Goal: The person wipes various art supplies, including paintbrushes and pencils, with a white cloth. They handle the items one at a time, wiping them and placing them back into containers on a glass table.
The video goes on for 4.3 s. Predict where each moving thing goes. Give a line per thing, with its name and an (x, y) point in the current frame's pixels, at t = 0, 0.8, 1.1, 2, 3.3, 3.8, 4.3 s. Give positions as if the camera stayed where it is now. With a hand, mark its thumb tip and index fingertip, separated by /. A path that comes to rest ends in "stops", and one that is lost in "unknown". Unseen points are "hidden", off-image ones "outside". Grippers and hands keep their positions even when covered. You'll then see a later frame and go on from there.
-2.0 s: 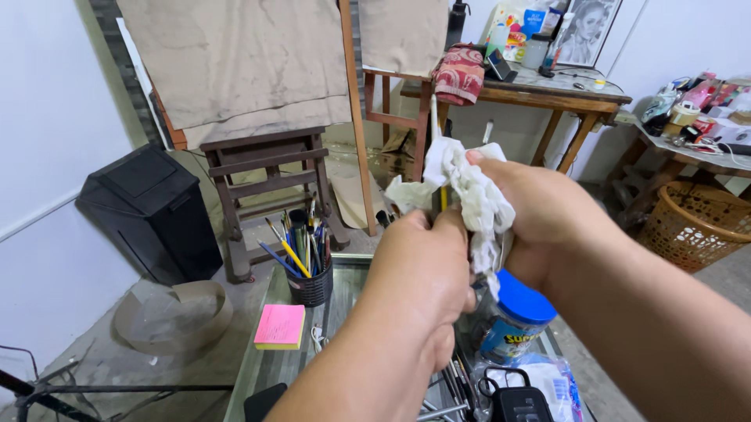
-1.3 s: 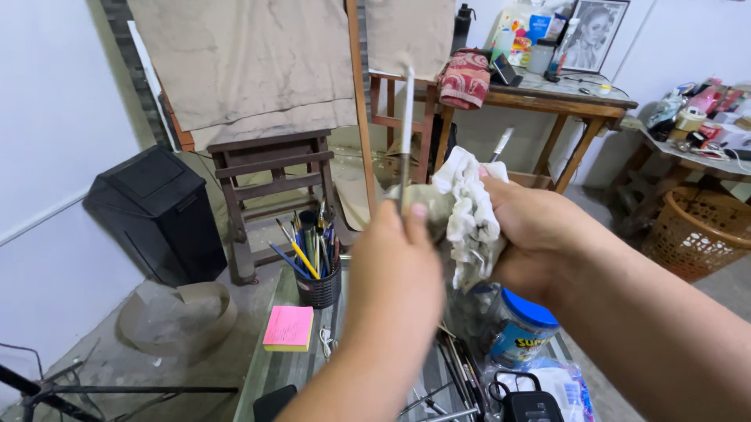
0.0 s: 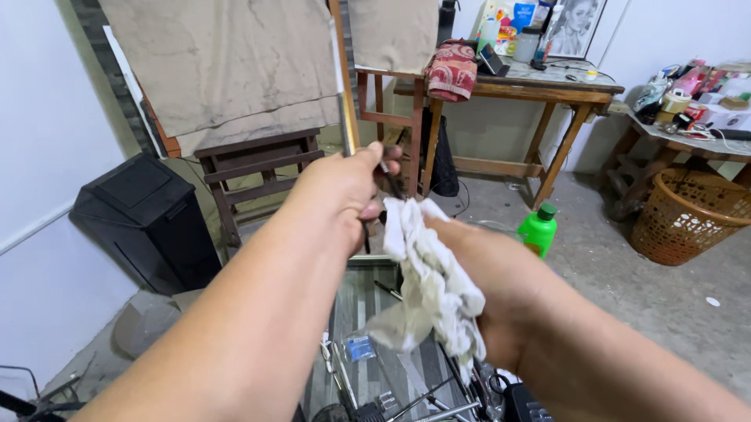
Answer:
white cloth: (432, 281) (464, 250) (450, 260) (421, 312) (413, 324) (455, 302) (479, 239)
yellow-handled paintbrush: (349, 131) (392, 152) (384, 169) (328, 160) (343, 167) (346, 200) (427, 214)
gray and white paintbrush: (343, 131) (386, 152) (378, 169) (319, 154) (336, 164) (338, 197) (421, 218)
dark-handled paintbrush: (393, 188) hidden hidden (384, 196) (386, 210) (374, 243) (449, 299)
left hand: (376, 146)/(391, 158) (431, 173)/(442, 198) (437, 185)/(431, 200) (364, 157)/(373, 167) (365, 174)/(382, 183) (383, 208)/(393, 218) (467, 234)/(469, 252)
right hand: (415, 206)/(379, 226) (439, 191)/(419, 200) (437, 192)/(403, 215) (400, 242)/(365, 247) (404, 251)/(373, 259) (472, 245)/(436, 253) (499, 193)/(478, 198)

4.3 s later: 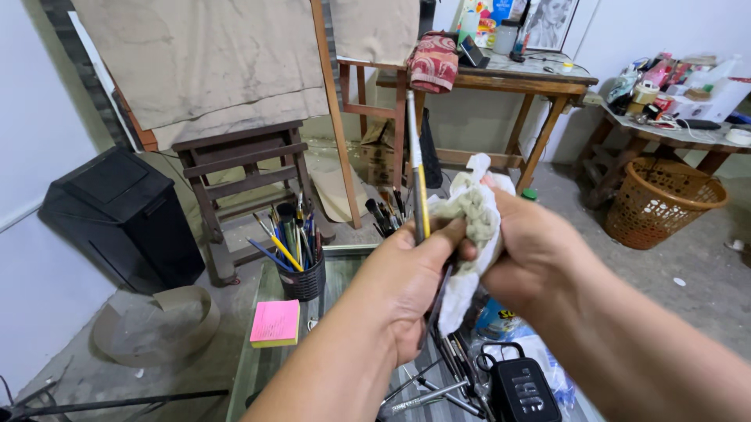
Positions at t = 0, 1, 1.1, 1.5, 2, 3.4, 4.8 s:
white cloth: (472, 229) (513, 268) (505, 263) (478, 258) (484, 253) (475, 192) (441, 160)
yellow-handled paintbrush: (422, 205) (371, 209) (374, 214) (385, 221) (376, 219) hidden (470, 193)
gray and white paintbrush: (417, 209) (367, 201) (371, 208) (384, 214) (373, 214) (431, 198) (443, 160)
dark-handled paintbrush: (444, 287) (381, 211) (387, 217) (381, 216) (387, 221) hidden hidden
left hand: (462, 223)/(463, 240) (390, 218)/(381, 225) (391, 223)/(379, 232) (399, 241)/(387, 243) (401, 243)/(378, 240) (466, 220)/(470, 239) (460, 205)/(450, 217)
right hand: (490, 183)/(470, 189) (519, 239)/(505, 250) (508, 234)/(492, 244) (474, 237)/(461, 248) (483, 228)/(469, 238) (465, 150)/(459, 153) (465, 138)/(429, 148)

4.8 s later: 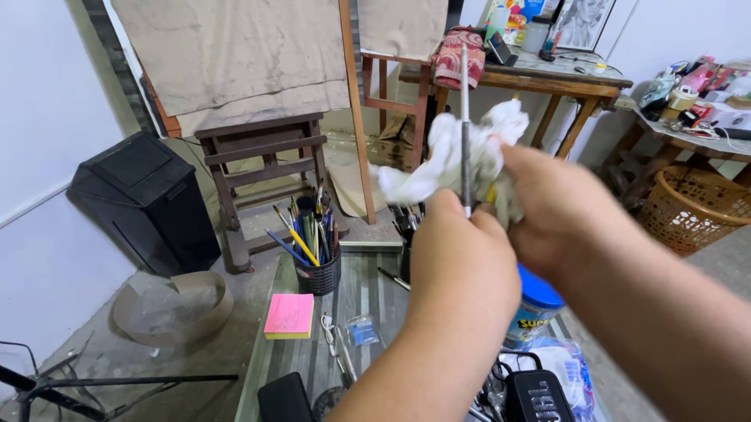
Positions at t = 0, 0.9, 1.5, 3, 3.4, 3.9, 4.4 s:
white cloth: (464, 158) (446, 242) (436, 234) (404, 286) (399, 314) (423, 332) (505, 274)
yellow-handled paintbrush: (492, 195) (490, 247) (490, 282) (389, 166) (348, 194) (367, 214) (423, 228)
gray and white paintbrush: (466, 158) (381, 91) (408, 103) hidden (274, 111) (300, 137) (425, 188)
left hand: (481, 206)/(469, 217) (413, 120)/(403, 157) (433, 137)/(442, 151) (382, 125)/(381, 143) (317, 135)/(303, 153) (324, 157)/(323, 173) (412, 207)/(400, 205)
right hand: (490, 137)/(452, 145) (467, 182)/(442, 197) (454, 172)/(415, 193) (425, 207)/(397, 235) (397, 253)/(374, 280) (421, 268)/(425, 298) (519, 238)/(517, 263)

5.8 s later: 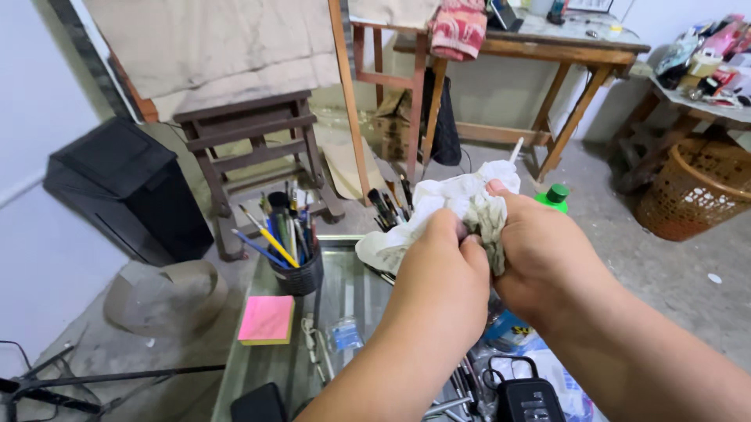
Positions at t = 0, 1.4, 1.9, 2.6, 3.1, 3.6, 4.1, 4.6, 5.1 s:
white cloth: (458, 211) (473, 212) (467, 213) (437, 255) (493, 257) (471, 199) (482, 185) (488, 180) (480, 175)
gray and white paintbrush: (495, 190) hidden (492, 241) (463, 201) (415, 161) (494, 208) (499, 213) (482, 186) hidden
left hand: (471, 234)/(462, 233) (477, 239)/(481, 252) (477, 255)/(501, 270) (427, 163)/(404, 193) (331, 105)/(337, 117) (492, 259)/(472, 256) (480, 246)/(476, 253) (469, 237)/(477, 261) (491, 254)/(491, 266)
right hand: (489, 181)/(461, 189) (488, 166)/(454, 174) (488, 170)/(453, 177) (454, 204)/(436, 220) (528, 214)/(489, 212) (498, 158)/(467, 163) (527, 142)/(491, 147) (532, 152)/(483, 141) (526, 134)/(486, 139)

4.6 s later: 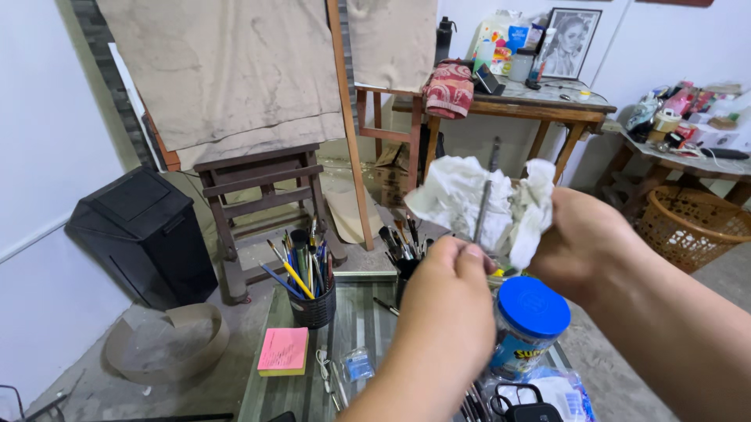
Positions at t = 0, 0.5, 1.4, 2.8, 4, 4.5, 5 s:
white cloth: (487, 209) (481, 203) (478, 217) (501, 222) (468, 238) (475, 234) (444, 278)
gray and white paintbrush: (483, 209) hidden hidden (480, 209) (519, 231) (494, 181) (417, 174)
left hand: (476, 247)/(483, 270) (494, 260)/(495, 272) (474, 246)/(474, 249) (475, 215)/(477, 229) (495, 272)/(482, 297) (477, 253)/(452, 274) (423, 163)/(430, 186)
right hand: (520, 185)/(481, 178) (515, 170)/(484, 175) (493, 187)/(459, 195) (519, 184)/(482, 183) (511, 239)/(477, 220) (486, 198)/(452, 209) (447, 204)/(419, 240)

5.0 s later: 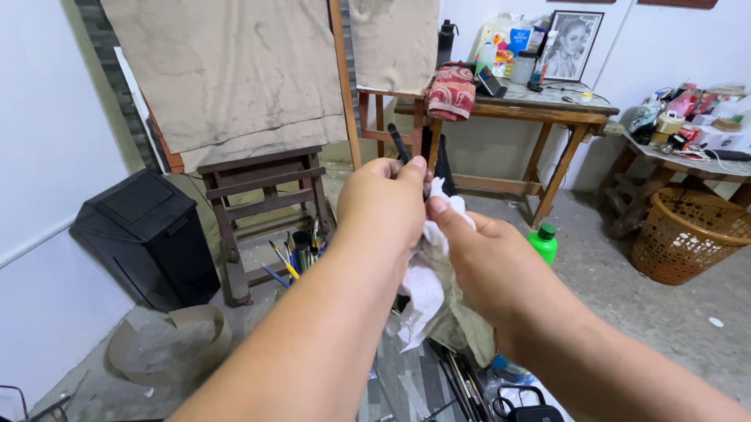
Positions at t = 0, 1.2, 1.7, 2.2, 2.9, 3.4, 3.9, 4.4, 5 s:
white cloth: (440, 275) (448, 319) (487, 373) (513, 361) (480, 365) (468, 420) (482, 416) (469, 387) (472, 279)
gray and white paintbrush: (413, 173) (425, 215) (354, 252) (403, 263) hidden hidden hidden hidden hidden
small thin white-tipped tool: hidden hidden hidden hidden hidden hidden (325, 408) (360, 369) (439, 302)
left hand: (419, 163)/(426, 185) (426, 207)/(437, 217) (353, 242)/(353, 246) (417, 273)/(406, 266) (345, 334)/(334, 320) (349, 411)/(319, 400) (338, 404)/(326, 405) (374, 366)/(365, 367) (444, 303)/(453, 312)
right hand: (442, 202)/(416, 238) (442, 229)/(416, 258) (490, 301)/(471, 328) (506, 295)/(491, 325) (464, 306)/(458, 339) (447, 356)/(446, 393) (460, 354)/(458, 390) (480, 330)/(462, 355) (478, 253)/(466, 265)

